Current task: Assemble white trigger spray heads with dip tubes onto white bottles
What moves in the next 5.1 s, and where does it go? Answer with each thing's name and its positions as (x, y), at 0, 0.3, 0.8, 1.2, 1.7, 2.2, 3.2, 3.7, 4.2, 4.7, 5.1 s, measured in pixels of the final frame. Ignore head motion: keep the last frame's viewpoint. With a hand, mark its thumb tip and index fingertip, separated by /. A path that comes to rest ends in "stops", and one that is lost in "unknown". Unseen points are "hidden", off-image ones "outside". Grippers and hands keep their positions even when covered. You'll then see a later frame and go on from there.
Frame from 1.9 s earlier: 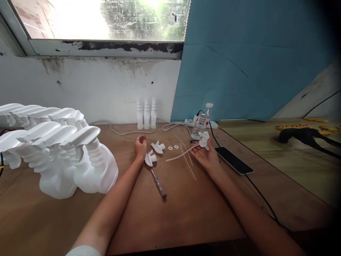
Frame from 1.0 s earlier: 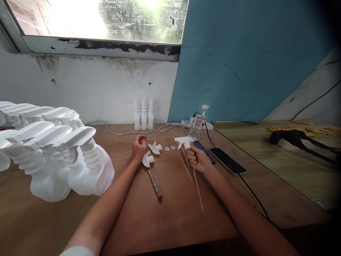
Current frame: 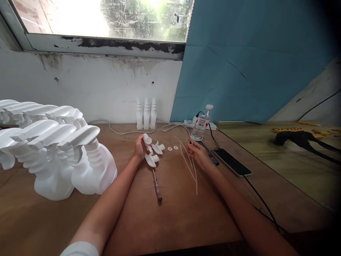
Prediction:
white trigger spray head: (148, 142) (144, 141) (143, 145) (148, 148) (150, 149) stops
screwdriver: (157, 187) (157, 187) (159, 188) (167, 159) (164, 164) (164, 164) (167, 166) (167, 166) (167, 165) (170, 160) (170, 157)
left hand: (144, 133)/(148, 137) (139, 131)/(146, 135) (143, 133)/(143, 141) (149, 138)/(146, 144) (151, 139)/(148, 144) (150, 141)/(147, 145) (154, 141)/(151, 146) (154, 140)/(150, 145) (153, 140)/(150, 146) (158, 142)/(153, 147) (155, 140)/(151, 146)
right hand: (188, 145)/(188, 140) (183, 144)/(184, 137) (157, 181)/(155, 183) (161, 158)/(158, 154) (160, 161)/(153, 157) (160, 162)/(153, 157) (162, 163)/(156, 162) (162, 163)/(155, 161) (163, 165)/(155, 163) (166, 158)/(161, 163) (167, 156)/(161, 158)

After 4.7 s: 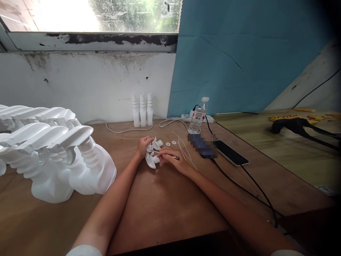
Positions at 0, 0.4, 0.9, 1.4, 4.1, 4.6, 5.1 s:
white trigger spray head: (150, 149) (148, 147) (147, 146) (148, 146) hidden hidden (144, 143)
screwdriver: (168, 156) (168, 152) (166, 152) (165, 152) (188, 109) (161, 102) (244, 63)
white plastic bottle: (98, 169) (98, 169) (98, 169) (98, 169) (159, 128) (153, 134) (135, 120)
white trigger spray head: (78, 137) (78, 137) (78, 137) (78, 137) (185, 94) (189, 111) (275, 70)
left hand: (155, 139)/(150, 144) (152, 136)/(149, 143) (151, 136)/(148, 143) (151, 136)/(149, 143) (157, 140)/(151, 135) (140, 131)/(150, 137) unknown
right hand: (164, 154)/(159, 159) (165, 152)/(159, 154) (162, 153)/(156, 151) (164, 150)/(159, 151) (177, 97)/(180, 98) (175, 106)/(169, 108) (289, 63)/(268, 63)

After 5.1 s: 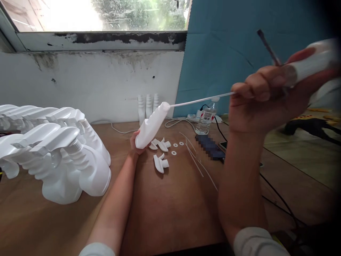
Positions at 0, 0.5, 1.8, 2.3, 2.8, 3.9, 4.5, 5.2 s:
screwdriver: (274, 58) (216, 125) (196, 141) (177, 155) (185, 148) (182, 156) stops
white plastic bottle: (142, 120) (130, 111) (136, 112) stops
white trigger spray head: (317, 64) (225, 117) (188, 137) (165, 148) (154, 146) (156, 148) (157, 148) (155, 149)
thin dip tube: (205, 100) (219, 166) (180, 154) (192, 138) (212, 162) stops
right hand: (334, 56)/(308, 57) (217, 117)/(212, 123) (190, 140)/(189, 135) (172, 152)/(168, 145) (183, 143)/(177, 151) (177, 155)/(173, 153) (176, 157)/(173, 157) (175, 157)/(170, 156)

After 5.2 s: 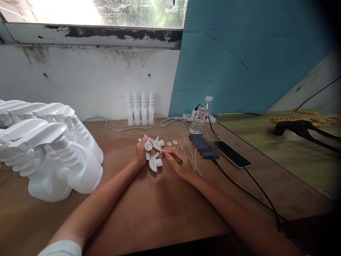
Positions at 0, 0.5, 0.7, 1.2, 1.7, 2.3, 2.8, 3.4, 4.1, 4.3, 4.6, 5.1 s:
screwdriver: (172, 156) (173, 151) (170, 151) (169, 150) (190, 144) (201, 139) (201, 140) (199, 141) (195, 140) (195, 140) (192, 140) (201, 141)
white trigger spray head: (148, 147) (152, 151) (152, 151) (151, 149) (136, 141) stops
small white washer: hidden hidden hidden hidden hidden (185, 143) (185, 143) (182, 142) (180, 141) (180, 141) (175, 141) (173, 142)
left hand: (148, 136)/(150, 144) (155, 138)/(155, 148) (155, 138)/(155, 148) (151, 137)/(153, 145) (138, 134)/(137, 137) (136, 136)/(135, 136) (135, 137)/(135, 136) stops
right hand: (166, 155)/(162, 154) (172, 148)/(169, 151) (172, 148)/(170, 150) (172, 146)/(168, 148) (187, 141)/(185, 145) (198, 137)/(196, 141) (199, 138)/(198, 140) (196, 137)/(197, 140) (191, 136)/(191, 140) (191, 137)/(190, 141) (188, 137)/(187, 141) (197, 135)/(195, 143)

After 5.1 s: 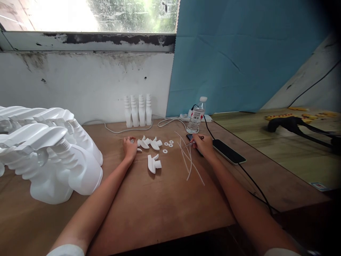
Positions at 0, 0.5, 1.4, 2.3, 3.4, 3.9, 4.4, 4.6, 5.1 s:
screwdriver: (197, 140) (208, 135) (192, 139) (198, 138) (164, 131) (78, 135) (166, 102) (182, 101) (164, 101)
white plastic bottle: (83, 170) (83, 170) (83, 170) (83, 170) (83, 170) (83, 170) (151, 132) (167, 130) (154, 131)
white trigger spray head: (50, 138) (50, 138) (50, 138) (50, 138) (50, 138) (50, 138) (160, 90) (173, 92) (154, 94)
left hand: (135, 140)/(135, 139) (135, 140)/(135, 139) (135, 140)/(135, 139) (135, 140)/(135, 139) (134, 140)/(135, 139) (134, 139)/(134, 139) (129, 134)/(128, 131) (145, 138)/(138, 128) (156, 144)/(150, 124)
right hand: (192, 134)/(191, 142) (205, 132)/(202, 140) (187, 136)/(185, 136) (192, 134)/(189, 136) (157, 137)/(157, 136) (45, 157)/(69, 145) (153, 99)/(158, 97) (168, 95)/(174, 95) (152, 98)/(156, 98)

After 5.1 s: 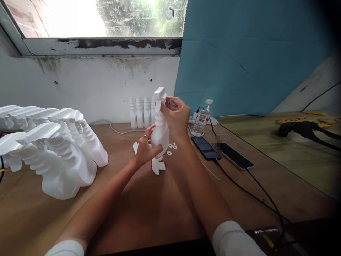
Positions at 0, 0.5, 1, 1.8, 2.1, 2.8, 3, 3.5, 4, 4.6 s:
screwdriver: (170, 104) (176, 78) (212, 103) (202, 136) (199, 139) (183, 141) (167, 144) (169, 151) (171, 159) (167, 160)
white plastic bottle: (160, 133) (137, 151) (117, 116) (126, 114) stops
white trigger spray head: (160, 96) (218, 73) (243, 85) (203, 125) (199, 129) (172, 139) (159, 151) (145, 153) (145, 157) (146, 157)
thin dip tube: hidden (188, 106) (217, 133) (215, 166) (212, 167) (201, 170) (209, 167) stops
left hand: (161, 146)/(156, 125) (137, 136)/(148, 143) (115, 119)/(110, 115) (129, 119)/(121, 111) (123, 122)/(116, 118) (142, 148)/(141, 144) (155, 157)/(151, 147) (143, 146)/(147, 150) (146, 146)/(146, 153) (148, 148)/(145, 154)
right hand: (158, 100)/(162, 101) (221, 77)/(197, 72) (243, 83)/(228, 93) (199, 126)/(205, 134) (196, 129)/(197, 132) (177, 143)/(177, 137) (162, 156)/(160, 152) (173, 154)/(163, 148) (165, 158)/(164, 158) (162, 161)/(162, 164)

